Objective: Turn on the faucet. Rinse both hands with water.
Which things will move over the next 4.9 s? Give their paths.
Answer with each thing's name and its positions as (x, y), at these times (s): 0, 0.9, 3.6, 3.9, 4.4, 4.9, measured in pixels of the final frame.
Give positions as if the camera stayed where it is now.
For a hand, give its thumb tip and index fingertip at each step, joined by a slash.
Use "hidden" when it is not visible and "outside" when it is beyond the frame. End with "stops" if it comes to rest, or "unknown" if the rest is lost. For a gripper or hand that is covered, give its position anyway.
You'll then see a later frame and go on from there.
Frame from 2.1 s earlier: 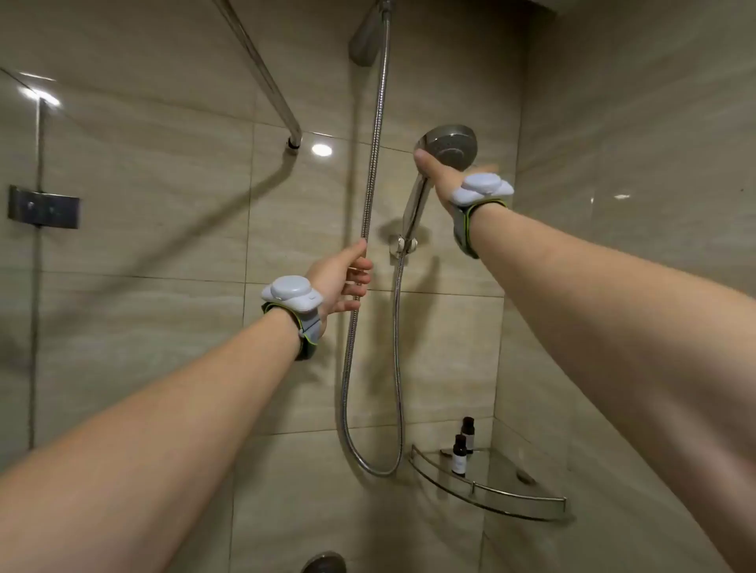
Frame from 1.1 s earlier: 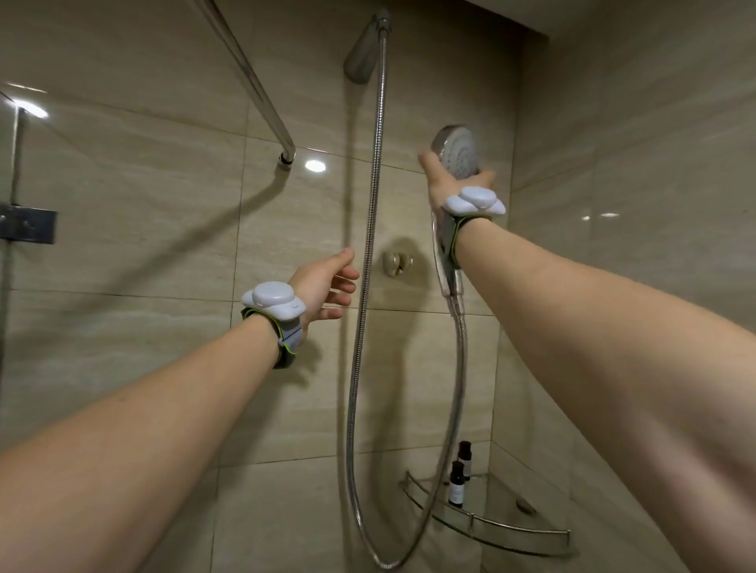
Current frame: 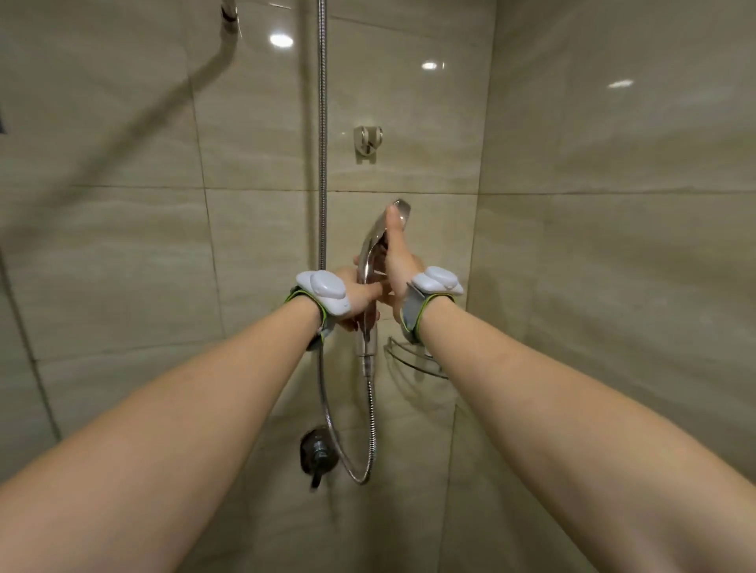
chrome handheld shower head: (378, 242) (392, 421) (444, 518) (449, 529) (418, 533) (396, 522)
left hand: (387, 287)/(379, 307) (339, 433)/(342, 436) (326, 509)/(328, 505) (364, 524)/(361, 537) (431, 536)/(425, 566) (411, 532)/(398, 553)
right hand: (385, 206)/(361, 263) (368, 430)/(378, 447) (433, 544)/(437, 556) (437, 556)/(444, 558) (400, 571)/(407, 572) outside/(393, 557)

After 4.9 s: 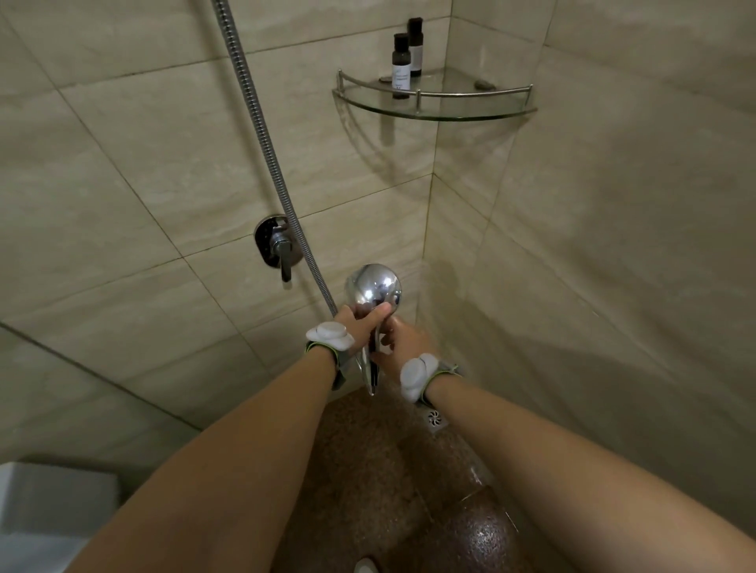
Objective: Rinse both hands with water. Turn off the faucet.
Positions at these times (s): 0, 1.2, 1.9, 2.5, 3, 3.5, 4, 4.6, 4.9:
chrome handheld shower head: (373, 295) (368, 300) (402, 276) (400, 290) (386, 285) (370, 276) (376, 272) stops
left hand: (391, 301)/(379, 320) (386, 290)/(366, 337) (382, 268)/(374, 281) (367, 297)/(369, 303) (299, 298)/(296, 297) (286, 287)/(282, 280) (290, 306)/(297, 276) (285, 311)/(289, 289) (284, 303)/(284, 291)
right hand: (373, 342)/(374, 325) (413, 329)/(410, 328) (398, 300)/(398, 306) (409, 275)/(401, 313) (396, 269)/(391, 301) (372, 256)/(383, 285) (380, 254)/(388, 284) (382, 251)/(385, 283) (387, 252)/(390, 284)

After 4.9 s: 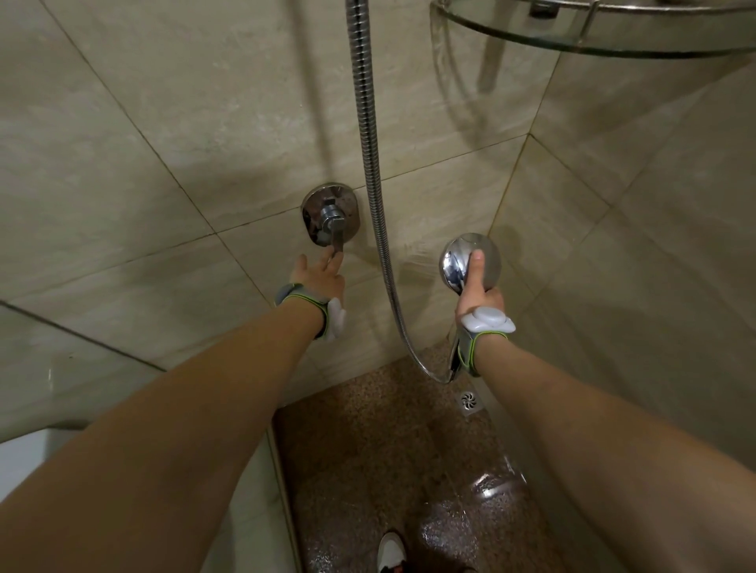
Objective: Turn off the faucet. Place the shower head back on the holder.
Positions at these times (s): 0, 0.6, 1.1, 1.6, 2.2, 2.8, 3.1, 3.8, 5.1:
chrome handheld shower head: (468, 271) (472, 274) (469, 276) (463, 269) (455, 191) (489, 47) outside outside hidden
left hand: (336, 296)/(334, 278) (341, 289)/(335, 269) (339, 279)/(334, 262) (329, 308)/(324, 299) (390, 283)/(377, 295) (493, 179)/(473, 159) (445, 142)/(439, 125) outside unknown
right hand: (482, 248)/(473, 284) (489, 254)/(475, 289) (482, 257)/(473, 291) (472, 250)/(467, 284) (455, 168)/(481, 199) outside/(489, 93) outside outside unknown

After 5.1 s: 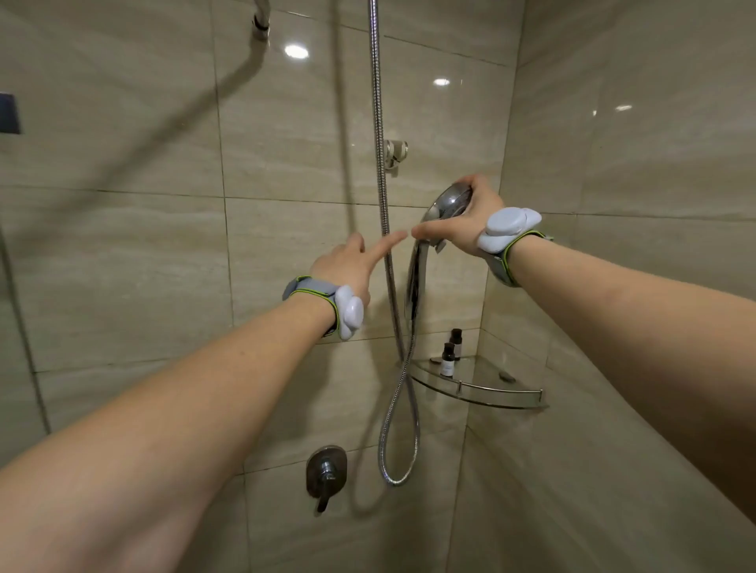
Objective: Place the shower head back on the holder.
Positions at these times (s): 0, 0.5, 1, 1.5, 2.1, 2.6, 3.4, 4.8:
chrome handheld shower head: (437, 210) (442, 194) (443, 152) (445, 67) (443, 39) (445, 9) (427, 16) (431, 25)
flexible metal shower hose: (393, 307) (393, 307) (316, 312) (285, 294) (293, 274) (304, 264) (312, 266) (343, 272)
left hand: (348, 292)/(400, 228) (353, 289)/(403, 227) (310, 265)/(318, 268) (283, 253)/(286, 256) (303, 260)/(291, 252) (306, 249)/(309, 246) (312, 254)/(315, 249) (322, 264)/(319, 259)
right hand: (414, 231)/(452, 192) (419, 214)/(454, 171) (415, 179)/(454, 142) (418, 74)/(477, 44) (413, 41)/(482, 14) (412, 14)/outside outside (397, 10)/(471, 14)

